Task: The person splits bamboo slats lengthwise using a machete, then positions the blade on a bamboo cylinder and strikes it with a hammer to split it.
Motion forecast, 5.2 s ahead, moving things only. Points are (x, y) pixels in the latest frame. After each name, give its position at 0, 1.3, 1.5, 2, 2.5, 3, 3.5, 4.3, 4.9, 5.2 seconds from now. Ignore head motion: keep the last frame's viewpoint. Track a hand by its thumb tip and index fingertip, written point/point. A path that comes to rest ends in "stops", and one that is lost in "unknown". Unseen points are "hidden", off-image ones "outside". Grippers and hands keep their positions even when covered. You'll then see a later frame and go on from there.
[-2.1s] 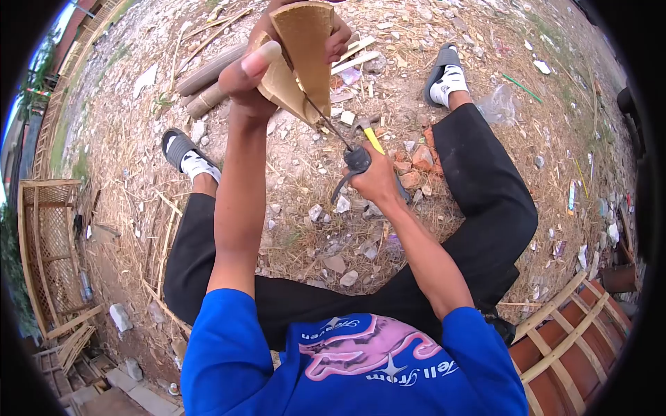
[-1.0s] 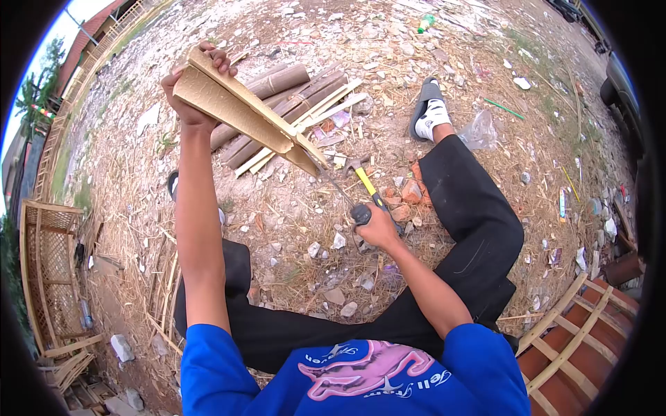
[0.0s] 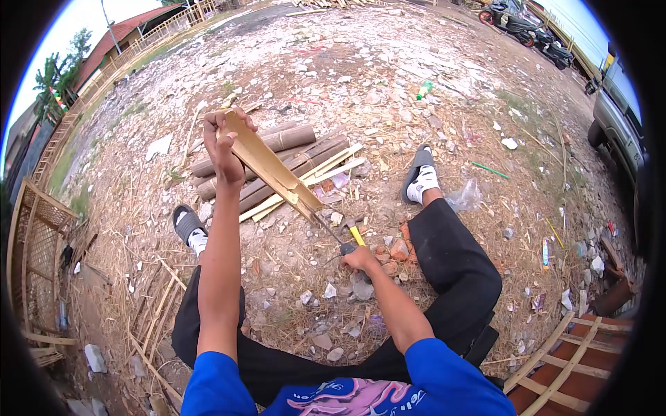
machete with black wrapped handle: (331, 233) (326, 231) (321, 244) (324, 247) (325, 250) (325, 250) (325, 250) (325, 250) (325, 250) (330, 255)
wide curved bamboo slat: (268, 172) (185, 135) (236, 170) (276, 183) (292, 172) (248, 145) (168, 217) (292, 183) stops
long bamboo slat: (277, 164) (194, 135) (292, 135) (335, 157) (327, 151) (326, 168) (321, 151) (321, 158) (271, 170) (265, 165)
left hand: (230, 133)/(222, 120) (190, 99)/(159, 82) (291, 154)/(291, 114) (343, 161)/(358, 135) (331, 179)/(332, 133) (257, 153)/(259, 113) (214, 199)/(231, 175) (323, 139)/(324, 125) (280, 127)/(272, 116) (253, 127)/(268, 128)
right hand: (341, 263)/(350, 267) (347, 275)/(357, 262) (347, 279)/(355, 263) (350, 287)/(353, 264) (343, 195)/(363, 168) (372, 130)/(370, 126) (317, 123)/(323, 117) (318, 138)/(322, 131) (292, 145)/(308, 118) (342, 285)/(351, 258)

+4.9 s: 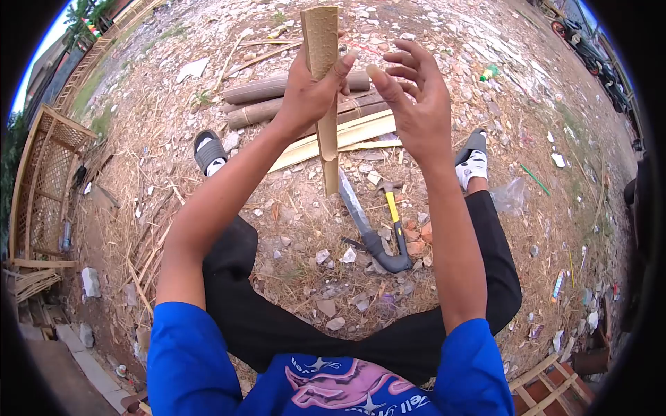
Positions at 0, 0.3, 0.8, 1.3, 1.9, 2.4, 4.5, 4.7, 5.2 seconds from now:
machete with black wrapped handle: (361, 220) (360, 219) (397, 224) (413, 103) (399, 71) (357, 75) hidden (357, 106) (382, 94)
long bamboo slat: (326, 109) (319, 102) (297, 74) (344, 106) (338, 106) (341, 106) hidden (338, 127) (347, 121)
left hand: (353, 59)/(341, 44) (315, 51)/(331, 58) (288, 17)/(300, 29) (378, 101)/(362, 109) (369, 99)/(355, 108) (373, 105)/(358, 108) unknown
right hand: (368, 85)/(391, 57) (365, 255)/(382, 228) (389, 276)/(397, 260) (371, 217)/(399, 182) (363, 180)/(381, 146) (342, 172)/(350, 148) unknown

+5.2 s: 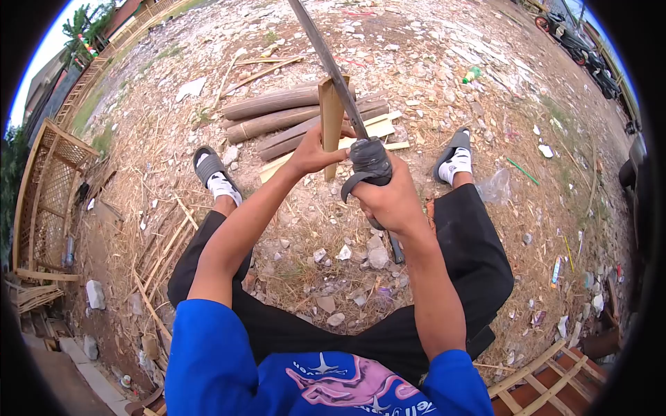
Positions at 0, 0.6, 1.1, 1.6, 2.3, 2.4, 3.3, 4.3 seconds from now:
machete with black wrapped handle: (343, 94) (372, 122) (405, 133) (377, 148) (356, 143) (353, 142) (345, 141) (359, 120)
long bamboo slat: (331, 125) (345, 126) (367, 147) (355, 148) (347, 132) (350, 138) (331, 123) (331, 122)
left hand: (352, 154)/(352, 133) (367, 137)/(355, 143) (338, 144)/(338, 125) (423, 48)/(421, 31) (387, 90)/(392, 82) (375, 75)/(377, 56) (351, 148)/(342, 159) (351, 167)/(336, 136)
right hand: (349, 187)/(351, 170) (364, 203)/(367, 190) (395, 219)/(402, 210) (380, 234)/(381, 220) (357, 201)/(360, 189) (348, 198)/(353, 186) (341, 203)/(347, 192) (353, 190)/(356, 176)

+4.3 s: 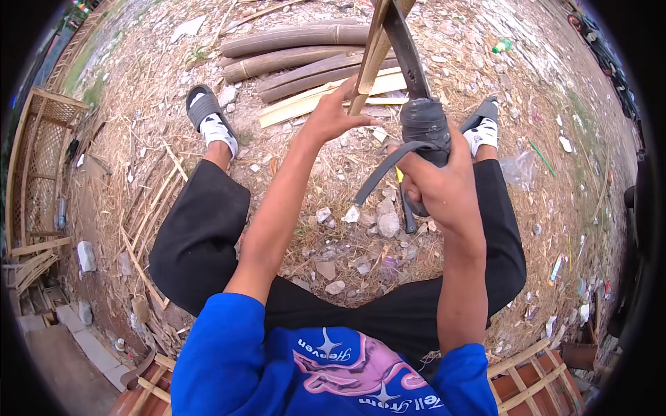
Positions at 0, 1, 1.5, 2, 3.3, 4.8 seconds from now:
machete with black wrapped handle: (410, 64) (350, 112) (340, 114) (374, 113) (355, 105) hidden
long bamboo slat: (370, 60) (321, 62) (295, 76) (371, 68) (356, 89) hidden
thin bamboo strip: (383, 47) (340, 57) (317, 64) (391, 64) (366, 82) hidden
left hand: (376, 120)/(360, 81) (355, 119)/(354, 119) (350, 123)/(352, 120) (365, 125)/(365, 120) outside unknown
right hand: (391, 157)/(394, 137) (353, 166)/(360, 151) (354, 159)/(358, 144) (368, 187)/(372, 177) (353, 156)/(358, 142) unknown

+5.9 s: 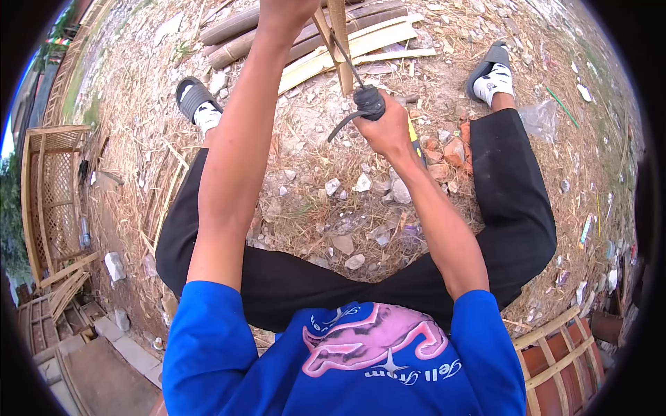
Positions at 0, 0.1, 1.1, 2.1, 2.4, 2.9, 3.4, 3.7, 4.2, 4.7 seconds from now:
machete with black wrapped handle: (348, 62) (345, 64) (342, 94) (356, 87) (370, 81) (381, 88) (400, 98) (404, 124) (415, 152) (415, 152)
long bamboo slat: (331, 44) (324, 46) (307, 64) (291, 101) (305, 62) (299, 54) (261, 37) (232, 23) (178, 118) (116, 135)
thin bamboo strip: (341, 42) (336, 45) (330, 52) (334, 83) (365, 71) (365, 71) (365, 71) (365, 71) (332, 101) (410, 71)
right hand: (356, 115)/(362, 101) (352, 115)/(358, 101) (341, 158)/(344, 140) (376, 133)/(380, 119) (396, 136)/(400, 125) (389, 152)/(391, 150) (390, 157)/(411, 146) (392, 176)/(416, 163) (368, 57)/(359, 65) (459, 55)/(452, 59)

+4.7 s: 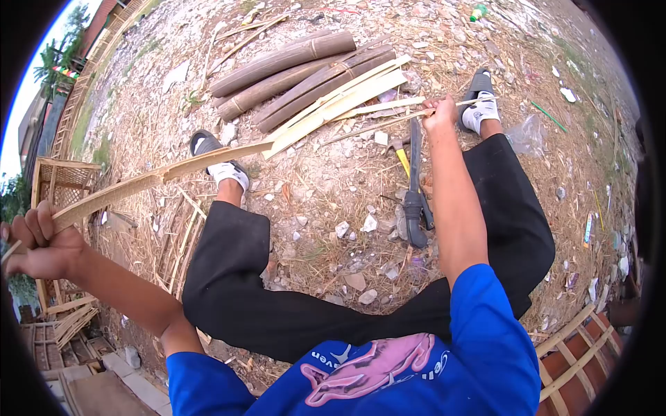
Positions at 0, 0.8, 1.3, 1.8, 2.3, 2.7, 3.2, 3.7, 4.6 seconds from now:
machete with black wrapped handle: (414, 179) (414, 179) (414, 179) (414, 179) (414, 179) (414, 179) (414, 179) (414, 179) (425, 163)
wide curved bamboo slat: (335, 109) (335, 109) (336, 111) (271, 48) (329, 58) (324, 68) (339, 66) (317, 80) (307, 86)
long bamboo slat: (146, 181) (358, 64) (419, 109) (356, 86) stops
thin bamboo strip: (401, 119) (353, 57) (416, 116) (354, 93) stops
right hand: (444, 92)/(438, 98) (337, 77)/(344, 74) (443, 85)/(447, 86) (386, 64)/(385, 74) (406, 143)/(408, 136) (394, 156)/(407, 140) (319, 60)/(332, 47) (362, 133)/(377, 114) (413, 196)/(419, 194)

